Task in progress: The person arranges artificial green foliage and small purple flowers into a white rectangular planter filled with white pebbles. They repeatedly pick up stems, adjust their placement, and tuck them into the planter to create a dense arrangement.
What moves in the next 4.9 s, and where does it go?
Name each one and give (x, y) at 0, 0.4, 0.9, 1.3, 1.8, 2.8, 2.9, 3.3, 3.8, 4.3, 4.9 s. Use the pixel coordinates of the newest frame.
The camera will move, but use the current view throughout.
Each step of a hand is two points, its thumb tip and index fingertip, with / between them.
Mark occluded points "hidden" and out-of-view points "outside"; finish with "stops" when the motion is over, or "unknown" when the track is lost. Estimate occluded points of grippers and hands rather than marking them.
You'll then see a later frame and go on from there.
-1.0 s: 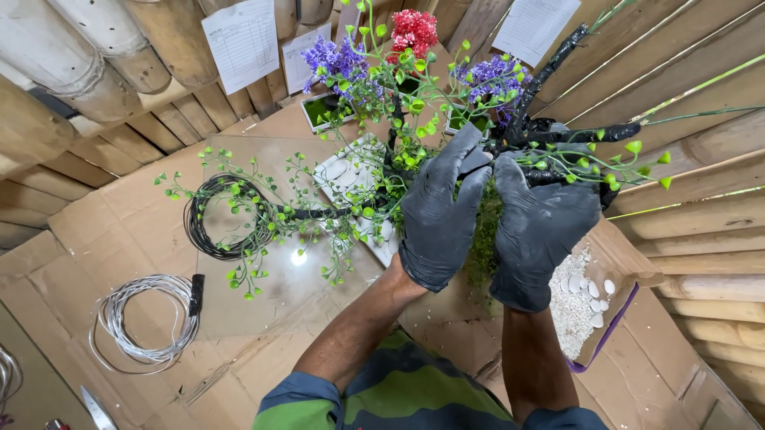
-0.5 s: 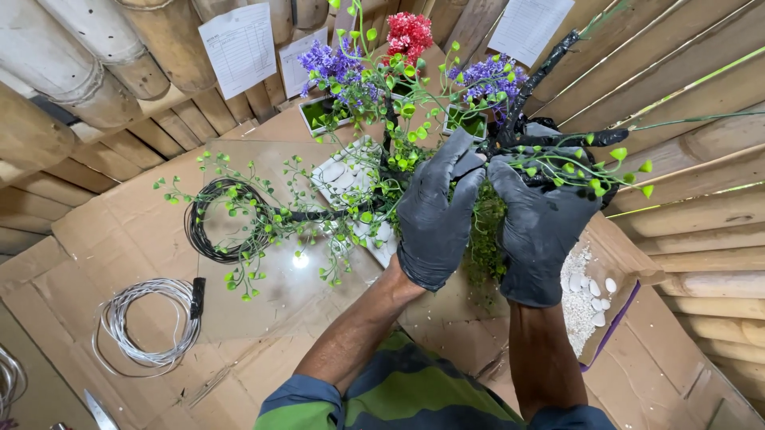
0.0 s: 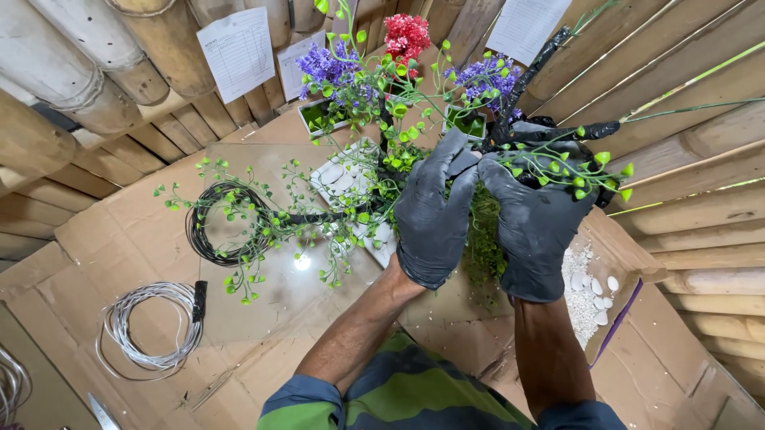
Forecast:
artificial sprig with large lime-green leaves: (559, 167) (569, 148) (568, 150) (582, 152) (581, 154) (581, 154) (581, 154) (581, 154) (581, 154) hidden hidden
small-leaved green artificial sprig: hidden hidden hidden hidden hidden hidden hidden (531, 223) (572, 271) (520, 292) (365, 297)
left hand: (469, 166)/(456, 136) (469, 163)/(458, 129) (475, 171)/(466, 139) (498, 179)/(496, 144) (491, 235)/(480, 203) (442, 333)/(433, 316) (444, 336)/(435, 318) (486, 346)/(475, 326) (522, 319)/(499, 279) (496, 288)/(501, 278) (346, 309)/(348, 301)
right hand: (478, 151)/(563, 111) (476, 162)/(560, 118) (483, 183)/(568, 135) (517, 214)/(604, 168) (571, 246)/(598, 213) (579, 226)/(578, 221) (576, 214)/(576, 210) (539, 217)/(538, 221) (587, 251)/(591, 243) (548, 280)/(551, 271) (437, 305)/(435, 297)

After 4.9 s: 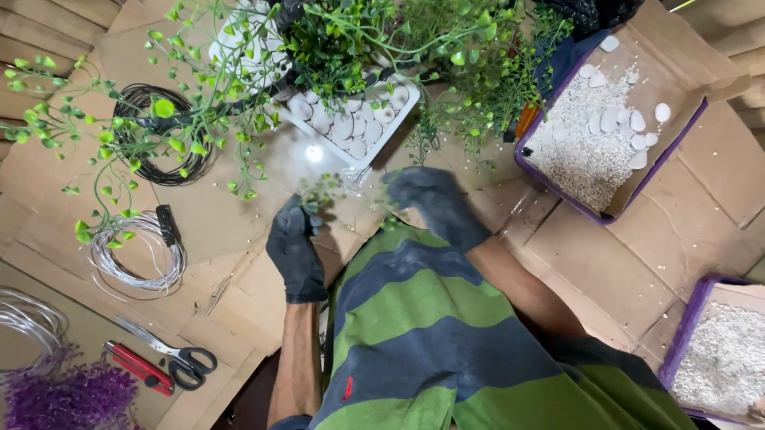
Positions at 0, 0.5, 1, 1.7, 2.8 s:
small-leaved green artificial sprig: (323, 191) (331, 195) (331, 195) (309, 178) (302, 165)
small-leaved green artificial sprig: hidden hidden hidden (459, 113) (477, 124)
left hand: (298, 210)/(300, 200) (295, 202)/(262, 191) (401, 187)/(393, 180) (310, 206)/(312, 208) (336, 204)/(332, 190)
right hand: (397, 189)/(394, 179) (401, 168)/(416, 154) (401, 193)/(404, 184) (438, 117)/(442, 111) (523, 141)/(523, 117)

